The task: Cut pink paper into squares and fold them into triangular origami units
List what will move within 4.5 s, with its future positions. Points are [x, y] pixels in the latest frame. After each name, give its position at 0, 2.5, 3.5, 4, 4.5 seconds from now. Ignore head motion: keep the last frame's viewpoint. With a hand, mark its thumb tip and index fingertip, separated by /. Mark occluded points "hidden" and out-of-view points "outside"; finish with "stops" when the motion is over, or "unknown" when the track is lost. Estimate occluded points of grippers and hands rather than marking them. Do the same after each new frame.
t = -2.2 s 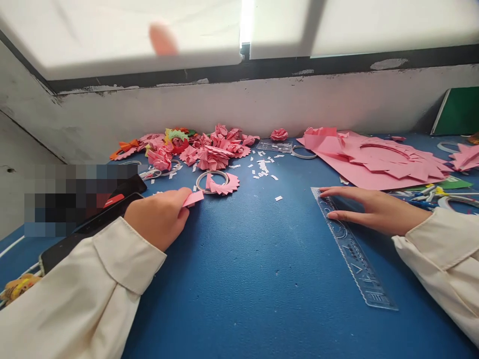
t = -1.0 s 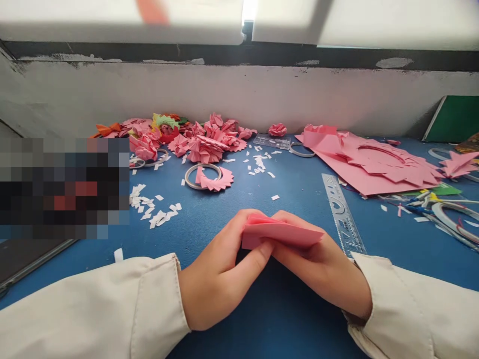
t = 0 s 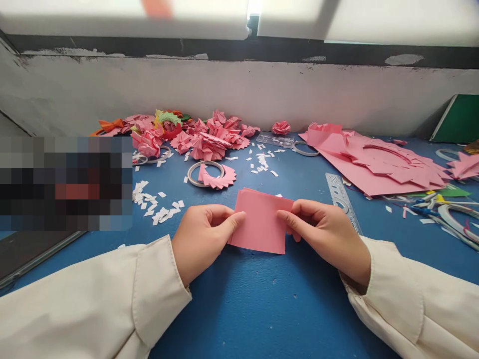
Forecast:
stack of pink paper squares: [261, 221] [285, 211] stops

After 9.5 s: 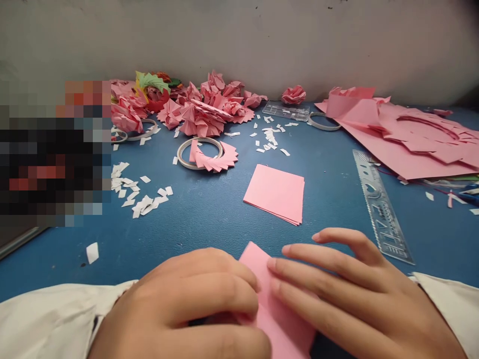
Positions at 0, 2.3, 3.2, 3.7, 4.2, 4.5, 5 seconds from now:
single pink paper square: [273, 304] [273, 307] [272, 289] stops
right hand: [330, 318]/[274, 286] [310, 295]/[325, 346] [308, 313]/[288, 316] [302, 295]/[283, 303] [287, 307]/[273, 308] [291, 308]/[271, 304] [299, 337]/[267, 310]

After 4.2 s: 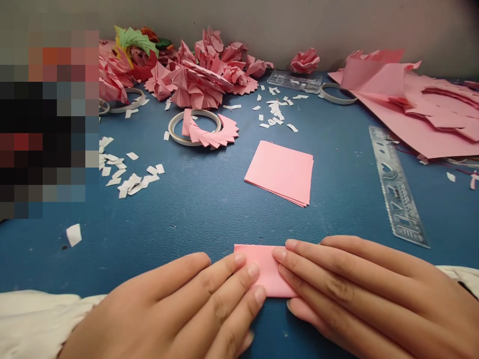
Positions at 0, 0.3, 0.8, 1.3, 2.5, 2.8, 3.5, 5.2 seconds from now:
left hand: [235, 316]/[260, 294] [248, 327]/[257, 296] [249, 326]/[259, 295] [247, 339]/[256, 303] [243, 329]/[256, 301] [243, 325]/[258, 300] [238, 318]/[258, 293] [238, 337]/[263, 300]
right hand: [287, 290]/[272, 291] [294, 293]/[271, 288] [304, 327]/[267, 295] [307, 323]/[272, 293] unknown

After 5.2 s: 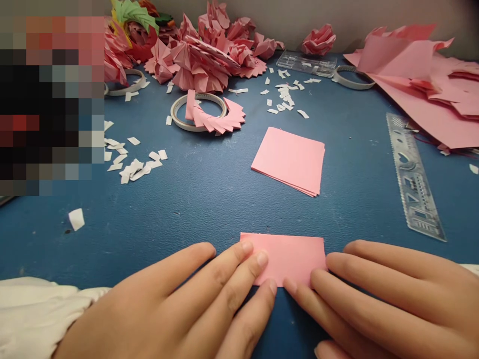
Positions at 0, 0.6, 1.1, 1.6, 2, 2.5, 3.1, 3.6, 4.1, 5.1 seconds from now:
left hand: [245, 323]/[269, 288] [259, 332]/[268, 277] [248, 320]/[269, 292] [252, 309]/[268, 289] [254, 298]/[268, 278] [252, 304]/[263, 289] [250, 304]/[268, 286] [253, 308]/[267, 287] [252, 315]/[271, 294] [255, 292]/[264, 299]

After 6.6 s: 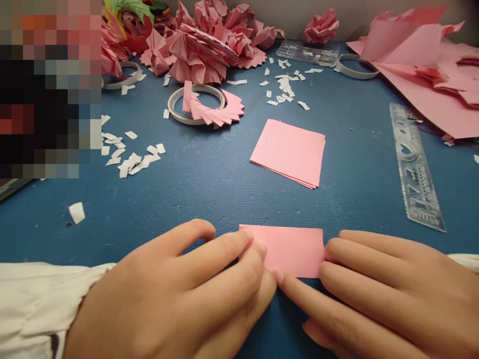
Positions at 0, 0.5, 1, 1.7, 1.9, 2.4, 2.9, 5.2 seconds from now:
single pink paper square: [282, 251] [282, 251] [281, 253] [282, 254] [280, 254] [282, 254] [284, 253] [290, 301]
left hand: [255, 287]/[269, 277] [269, 314]/[274, 284] [259, 301]/[269, 286] [251, 305]/[272, 280] [253, 309]/[274, 281] [253, 305]/[280, 284] [237, 293]/[259, 278] [258, 341]/[274, 310]
right hand: [307, 305]/[281, 281] [305, 287]/[275, 278] [313, 296]/[273, 278] [307, 305]/[267, 282] [306, 303]/[268, 278] [316, 311]/[311, 305] [306, 310]/[369, 354] [316, 263]/[331, 290]

